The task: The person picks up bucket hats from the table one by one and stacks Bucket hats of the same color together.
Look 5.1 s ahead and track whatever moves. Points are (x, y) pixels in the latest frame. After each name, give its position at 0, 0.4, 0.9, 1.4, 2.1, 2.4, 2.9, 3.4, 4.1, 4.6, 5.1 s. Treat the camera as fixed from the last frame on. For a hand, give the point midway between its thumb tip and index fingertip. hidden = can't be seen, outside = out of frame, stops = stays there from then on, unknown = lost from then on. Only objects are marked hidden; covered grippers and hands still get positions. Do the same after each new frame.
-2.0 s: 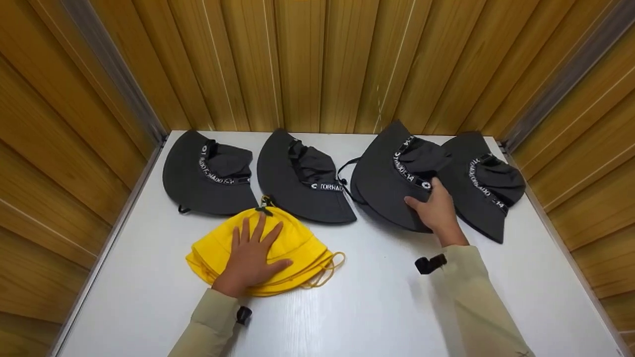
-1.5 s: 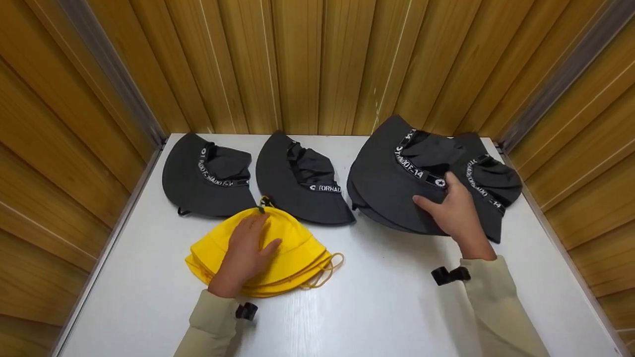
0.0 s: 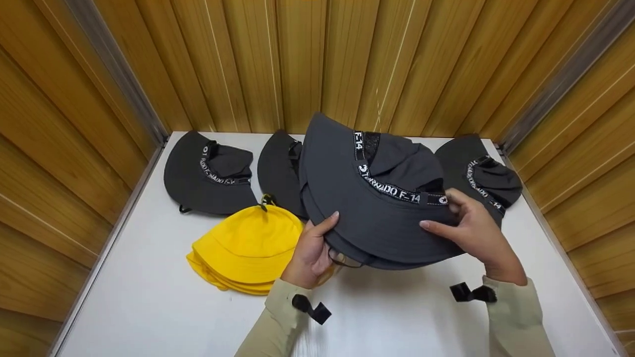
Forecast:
nested dark gray bucket hats: (377, 196) (369, 187) (362, 183) (373, 188) (391, 200) (392, 215) (401, 239) (397, 242) (397, 242) (396, 235) (396, 235)
dark gray bucket hat: (481, 178) (481, 178) (481, 178) (481, 178) (481, 178) (481, 178) (481, 178) (481, 178) (481, 178) (481, 178) (463, 168)
left hand: (341, 207) (337, 206) (340, 213) (332, 208) (326, 190) (340, 210) (363, 246) (364, 266) (390, 271) (386, 264) (387, 264)
right hand: (432, 215) (456, 191) (432, 199) (451, 192) unknown

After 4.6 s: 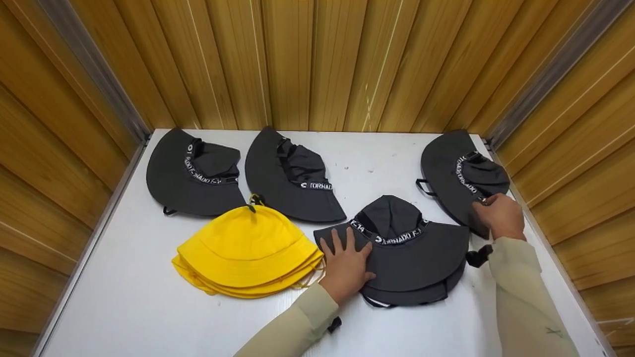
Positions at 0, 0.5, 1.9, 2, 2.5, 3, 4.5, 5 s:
dark gray bucket hat: (464, 177) (461, 175) (449, 153) (448, 153) (432, 168) (403, 196) (398, 195) (408, 197)
left hand: (377, 263) (378, 263) (377, 260) (375, 254) (364, 203) (364, 204) (359, 216) (330, 188)
right hand: (485, 208) (488, 212) (467, 188) (468, 190) (463, 210) (445, 232) (472, 191) unknown

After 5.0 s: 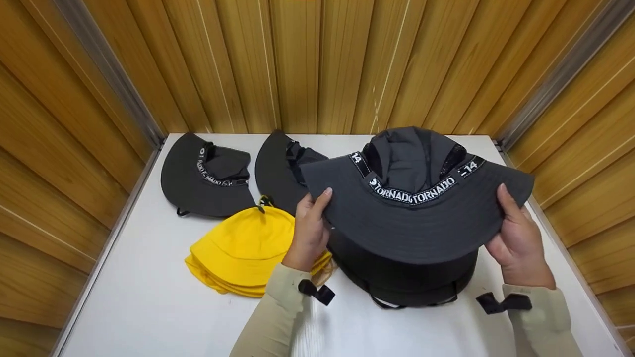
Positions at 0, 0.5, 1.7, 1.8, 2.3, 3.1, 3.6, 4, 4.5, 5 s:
dark gray bucket hat: (414, 196) (414, 209) (405, 245) stops
dark gray bucket hat: (284, 173) (284, 173) (284, 173) (284, 173) (284, 173) (301, 177) (302, 176) (305, 174) (310, 171) (306, 160)
left hand: (338, 189) (350, 209) (352, 257) (351, 261) (341, 230) (270, 173) (265, 173) (276, 169) (287, 165) (285, 165)

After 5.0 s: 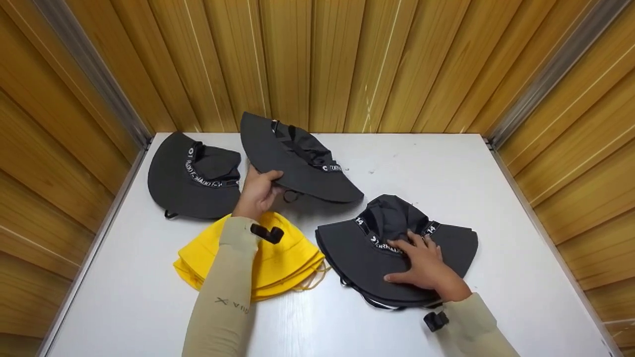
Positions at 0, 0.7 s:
dark gray bucket hat: (297, 163) (312, 183)
left hand: (276, 165) (290, 202)
right hand: (393, 262) (396, 240)

